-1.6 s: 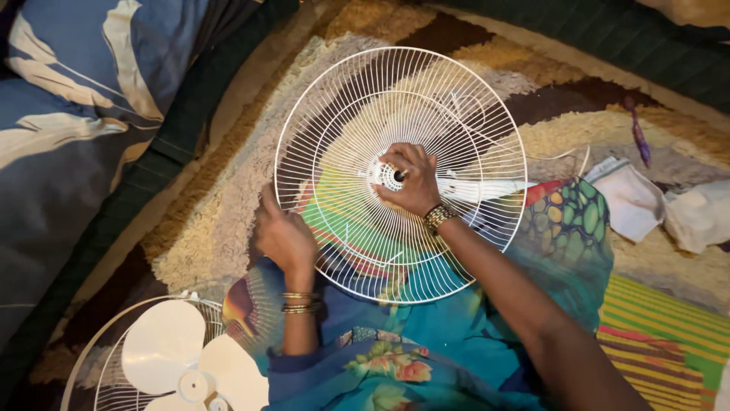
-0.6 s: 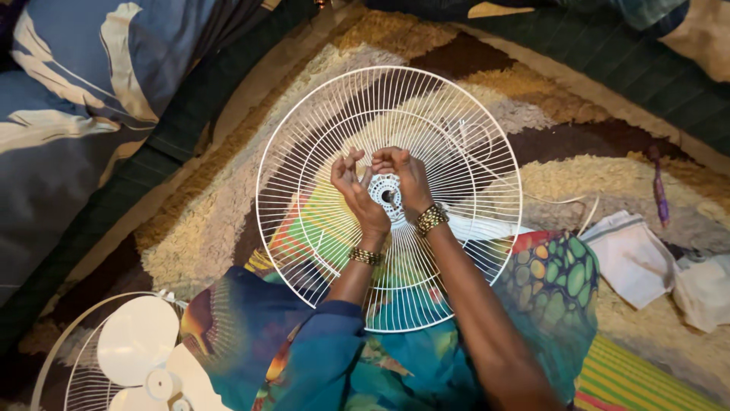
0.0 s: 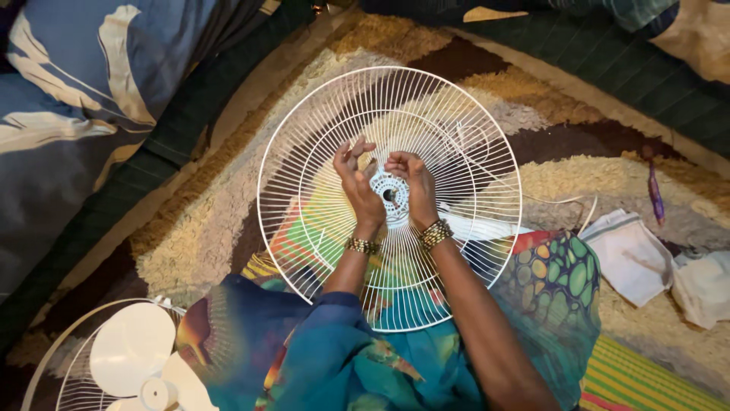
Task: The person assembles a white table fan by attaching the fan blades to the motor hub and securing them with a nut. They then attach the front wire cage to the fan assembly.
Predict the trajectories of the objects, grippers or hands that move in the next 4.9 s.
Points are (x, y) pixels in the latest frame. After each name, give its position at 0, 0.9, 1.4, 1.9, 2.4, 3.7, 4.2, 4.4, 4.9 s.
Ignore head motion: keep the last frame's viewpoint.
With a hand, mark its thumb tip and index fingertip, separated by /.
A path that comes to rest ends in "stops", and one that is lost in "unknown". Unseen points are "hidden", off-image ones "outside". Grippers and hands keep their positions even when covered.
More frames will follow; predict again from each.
white table fan body with rear wire guard: (390, 198) (380, 197) (380, 195) (371, 201) (380, 203) (377, 207) (377, 202) (376, 199) (383, 194)
white plastic lock nut: (389, 194) (381, 202) (378, 200) (370, 204) (375, 209) (367, 208) (377, 206) (375, 201) (382, 189)
left hand: (358, 167)/(349, 138) (388, 230)/(365, 175) (371, 223)/(370, 179) (362, 225)/(358, 185) (356, 236)/(355, 192) (351, 224)/(333, 191) (356, 234)/(338, 192) (359, 215)/(332, 183) (383, 191)/(351, 160)
right hand: (422, 158)/(394, 155) (388, 230)/(370, 172) (379, 231)/(371, 173) (365, 234)/(365, 177) (369, 234)/(366, 183) (348, 230)/(371, 183) (373, 165)/(355, 167) (381, 158)/(354, 175) (403, 148)/(371, 164)

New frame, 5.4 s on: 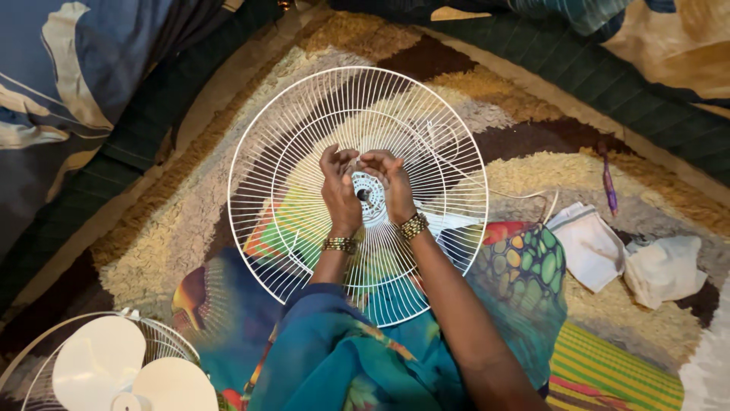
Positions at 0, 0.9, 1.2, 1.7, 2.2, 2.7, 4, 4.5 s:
white plastic lock nut: (366, 193) (364, 184) (366, 180) (374, 176) (376, 184) stops
left hand: (344, 172)/(336, 146) (363, 175)/(335, 160) (362, 166)/(338, 155) (358, 149)/(363, 124) (374, 150)/(384, 127) (347, 145)/(366, 123) (270, 217)/(261, 171) (271, 219)/(265, 173)
right hand: (402, 158)/(365, 158) (383, 144)/(358, 161) (394, 147)/(364, 164) (403, 162)/(385, 156) (416, 162)/(385, 170) (423, 161)/(390, 174) (351, 192)/(384, 164) (355, 198)/(381, 167)

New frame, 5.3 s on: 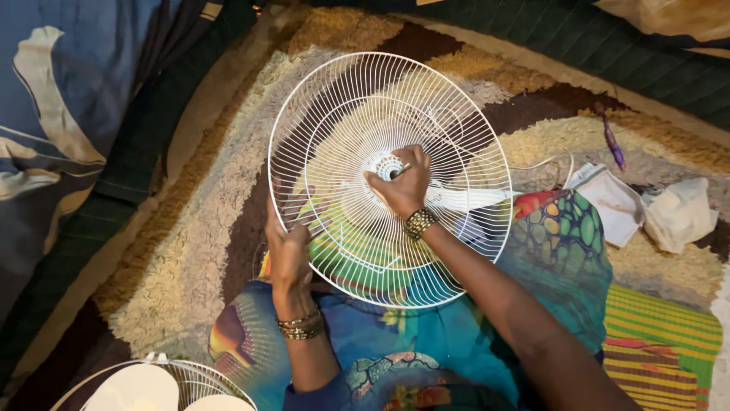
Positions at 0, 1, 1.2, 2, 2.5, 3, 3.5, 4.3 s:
left hand: (307, 222)/(284, 177) (301, 234)/(278, 181) (304, 230)/(278, 185) (308, 239)/(281, 182) (305, 233)/(284, 182) (299, 237)/(277, 185) (303, 238)/(282, 189) (306, 240)/(284, 185)
right hand: (367, 175)/(390, 159) (383, 185)/(405, 159) (362, 180)/(407, 155) (365, 175)/(380, 162) (368, 177)/(384, 162) (410, 205)/(411, 190) (378, 205)/(386, 203) (380, 202)/(387, 195)

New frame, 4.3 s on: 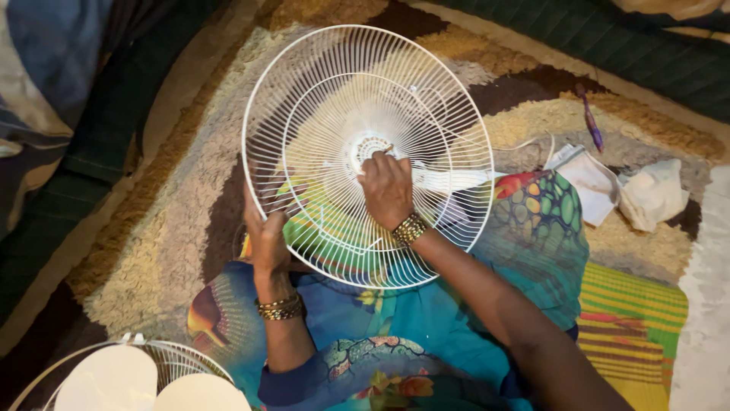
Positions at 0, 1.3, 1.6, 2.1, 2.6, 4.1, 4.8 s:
white table fan body with rear wire guard: (368, 158) (357, 157) (356, 152) (347, 153) stops
white plastic lock nut: (373, 154) (357, 154) stops
purple toothbrush: (591, 120) (584, 106) (589, 96) (423, 158) (396, 156) (398, 158) (420, 168)
left hand: (282, 217)/(257, 160) (253, 201)/(246, 178) (259, 205)/(245, 164) (258, 210)/(228, 160) (266, 215)/(236, 162) stops
right hand: (357, 179)/(365, 171) (577, 125)/(581, 117) (585, 100)/(587, 99) (405, 167)/(393, 156) (378, 172)/(380, 170) (369, 161)/(373, 163) (384, 166)/(400, 166)

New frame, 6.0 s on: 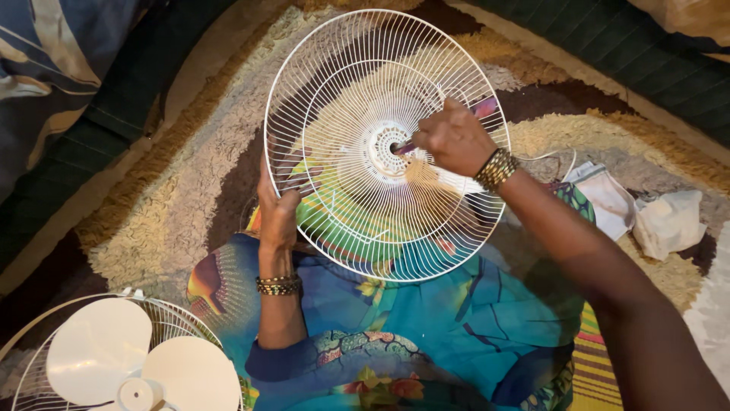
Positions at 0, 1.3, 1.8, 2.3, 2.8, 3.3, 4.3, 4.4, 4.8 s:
purple toothbrush: (448, 127) (456, 156) (455, 131) (445, 116) (432, 94) (438, 106) (405, 96) (407, 92) (452, 122)
left hand: (298, 196)/(276, 135) (303, 192)/(279, 137) (304, 194)/(278, 137) (301, 199)/(282, 135) (303, 199)/(286, 136) (302, 199)/(280, 137) (305, 200)/(286, 141) stops
right hand: (423, 131)/(421, 140) (419, 164)/(419, 156) (438, 134)/(434, 145) (423, 131)/(434, 137) (414, 117)/(430, 127) (415, 131)/(429, 134) (393, 108)/(416, 116) (393, 111)/(418, 118) (430, 125)/(429, 134)

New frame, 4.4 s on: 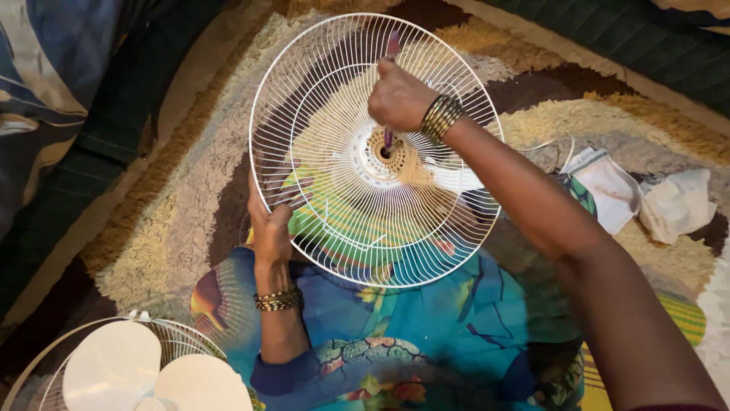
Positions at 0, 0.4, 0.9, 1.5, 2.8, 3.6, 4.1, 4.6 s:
white table fan body with rear wire guard: (378, 151) (378, 154) (379, 154) (379, 154) (366, 142) (373, 149) (367, 153) (363, 143)
purple toothbrush: (390, 91) (438, 117) (415, 255) (404, 288) stops
left hand: (289, 210)/(266, 152) (290, 211)/(269, 153) (290, 204)/(264, 154) (288, 207)/(261, 156) (361, 71)/(364, 47) (405, 108)/(403, 91) (379, 108)/(387, 99) (371, 174)/(367, 119)
right hand: (375, 112)/(401, 117) (414, 122)/(414, 132) (425, 264)/(424, 258) (372, 186)/(408, 126) (407, 119)/(393, 112) (416, 126)/(393, 133) (422, 117)/(404, 143) (386, 131)/(387, 123)

